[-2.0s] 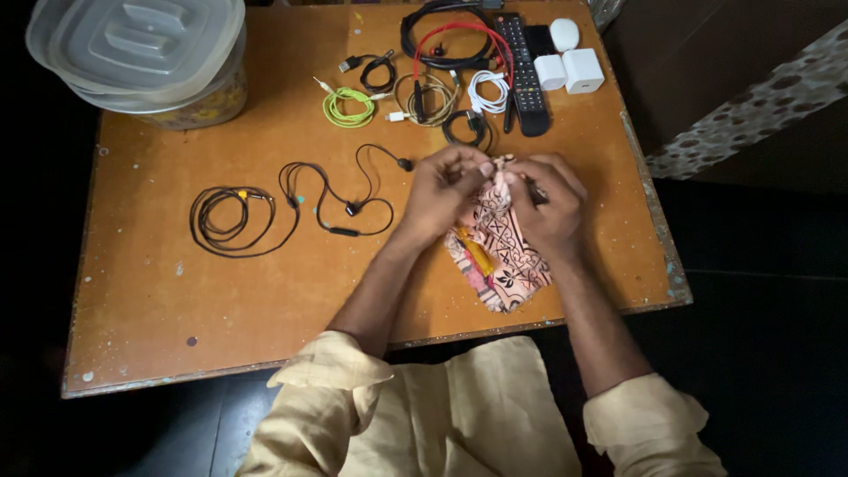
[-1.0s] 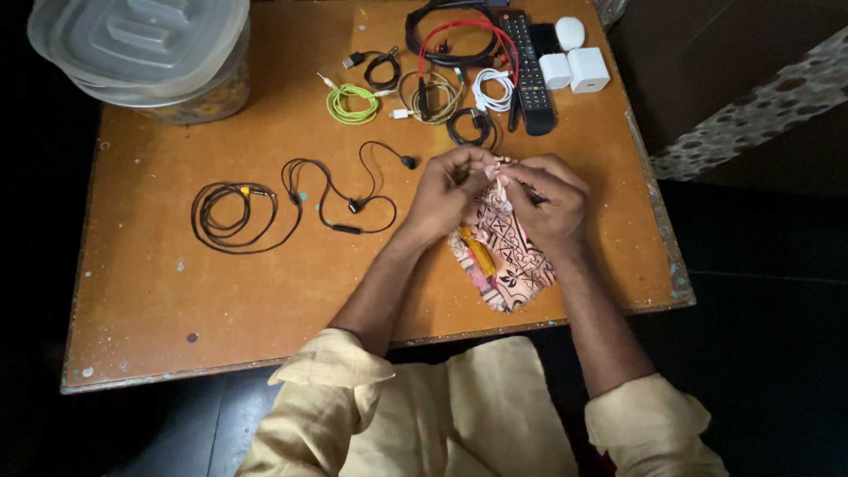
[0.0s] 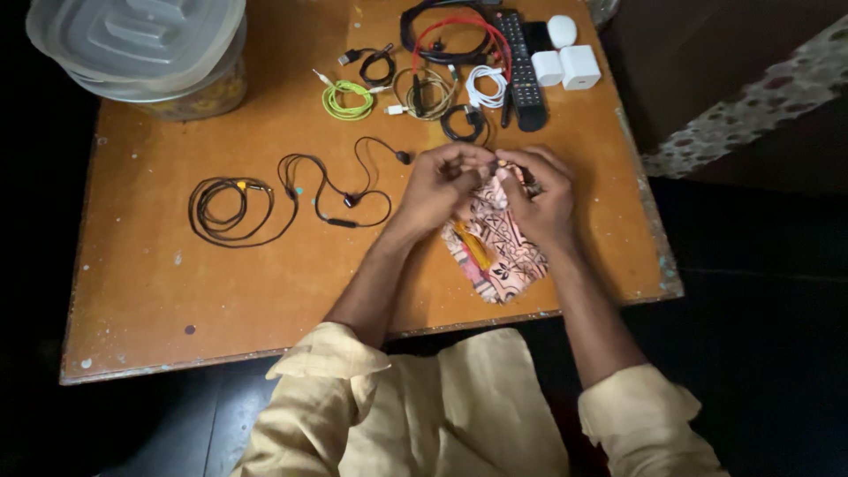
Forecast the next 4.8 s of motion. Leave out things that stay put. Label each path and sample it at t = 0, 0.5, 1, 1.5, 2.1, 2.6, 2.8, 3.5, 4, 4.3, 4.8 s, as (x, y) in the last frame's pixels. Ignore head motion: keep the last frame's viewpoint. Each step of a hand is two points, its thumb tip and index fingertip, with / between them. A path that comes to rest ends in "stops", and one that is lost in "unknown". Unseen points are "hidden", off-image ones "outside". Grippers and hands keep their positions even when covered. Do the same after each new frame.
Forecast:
small black earbud with yellow tip: (498, 163) (470, 184) (472, 227) (472, 214) (465, 174) (470, 160) (469, 154) stops
left hand: (480, 175)/(487, 163) (457, 191)/(462, 183) (461, 226)/(467, 221) (459, 217)/(468, 216) (453, 178)/(462, 174) (461, 165)/(466, 158) (457, 162)/(460, 145) (456, 161)/(458, 146) (454, 163)/(457, 139) (454, 166)/(460, 139) (460, 159)/(465, 143)
right hand: (503, 176)/(503, 154) (494, 203)/(499, 182) (479, 232)/(476, 215) (481, 217)/(473, 201) (474, 175)/(466, 169) (481, 158)/(472, 159) (477, 152)/(469, 149) (471, 155)/(466, 150) (473, 152)/(467, 146) stops

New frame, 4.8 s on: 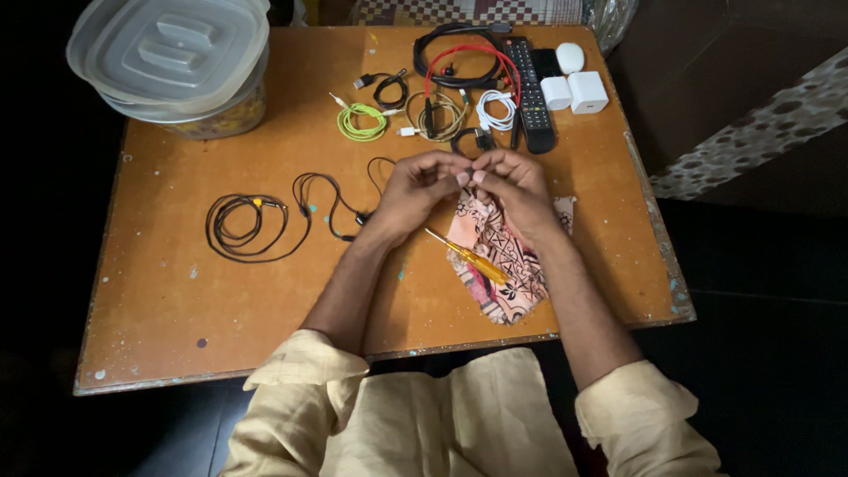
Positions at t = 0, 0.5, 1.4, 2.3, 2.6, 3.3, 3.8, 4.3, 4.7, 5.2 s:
pink patterned cloth: (506, 256) (506, 256) (506, 256) (502, 257) (500, 256) (485, 259) (478, 262) (478, 258) stops
yellow-handled screwdriver: (472, 258) (472, 258) (512, 235) (533, 211) (535, 219) (531, 228) hidden hidden hidden hidden
left hand: (464, 180)/(469, 165) (454, 171)/(460, 156) (464, 198)/(473, 192) (466, 217)/(481, 204) (476, 215)/(483, 208) (491, 217)/(496, 200) (489, 210)/(491, 195) (486, 205)/(494, 191) (479, 207)/(497, 179) (471, 183)/(479, 169)
right hand: (478, 173)/(475, 163) (485, 169)/(481, 157) (531, 244)/(517, 238) (548, 218)/(537, 203) (550, 226)/(541, 212) (522, 238)/(520, 196) (474, 240)/(488, 203) (507, 209)/(505, 194) (503, 207)/(503, 189) (498, 208)/(497, 191)

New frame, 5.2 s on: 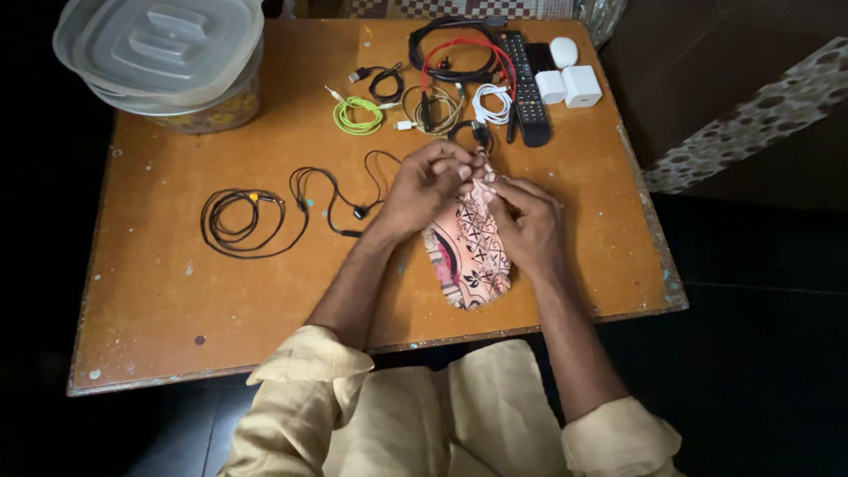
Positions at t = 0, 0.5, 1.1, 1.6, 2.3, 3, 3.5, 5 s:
small black earbud with yellow tip: (476, 163) (478, 165) (477, 170) (483, 174) (481, 175) (487, 182) (481, 185) (484, 190)
left hand: (464, 171)/(472, 157) (469, 169)/(473, 162) (464, 171)/(478, 163) (475, 179)/(483, 168) (481, 185)/(485, 171) (486, 191)/(494, 176) (490, 199)/(480, 182) (487, 203)/(494, 179)

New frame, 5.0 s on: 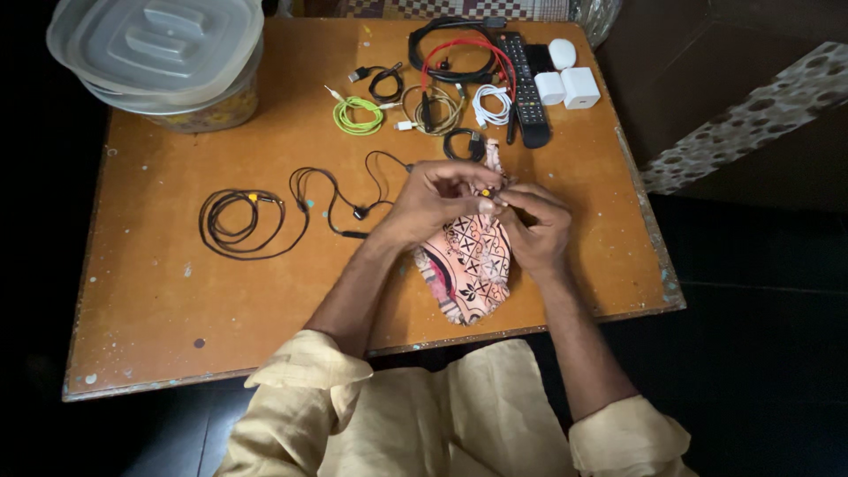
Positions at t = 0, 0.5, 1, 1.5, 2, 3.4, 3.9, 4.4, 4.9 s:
left hand: (488, 205)/(495, 181) (488, 202)/(496, 189) (488, 200)/(487, 192) (487, 208)/(494, 190) (489, 208)/(493, 194) (486, 197)/(491, 183) (476, 189)/(479, 165) stops

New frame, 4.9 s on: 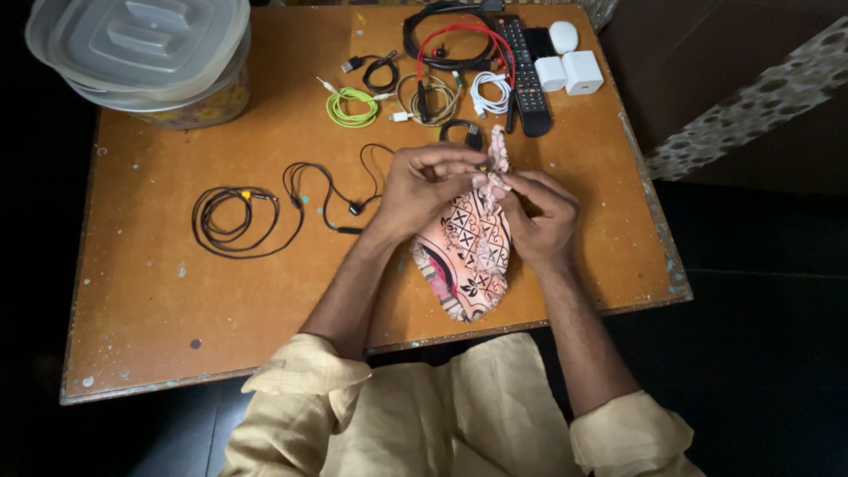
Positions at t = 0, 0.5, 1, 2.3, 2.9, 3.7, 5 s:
left hand: (478, 180)/(485, 159) (477, 182)/(483, 159) (460, 165)/(476, 153) (481, 179)/(485, 161) stops

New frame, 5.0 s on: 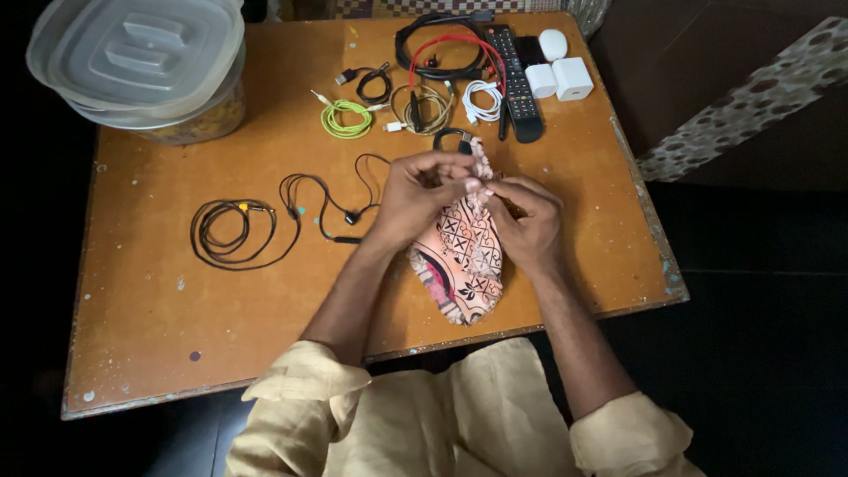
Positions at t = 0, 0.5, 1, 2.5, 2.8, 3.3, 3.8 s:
small black earbud with yellow tip: (477, 179) (477, 177) (478, 178) (468, 166) stops
left hand: (471, 183)/(476, 159) (474, 184)/(478, 160) (474, 183)/(480, 165) (460, 171)/(472, 155) stops

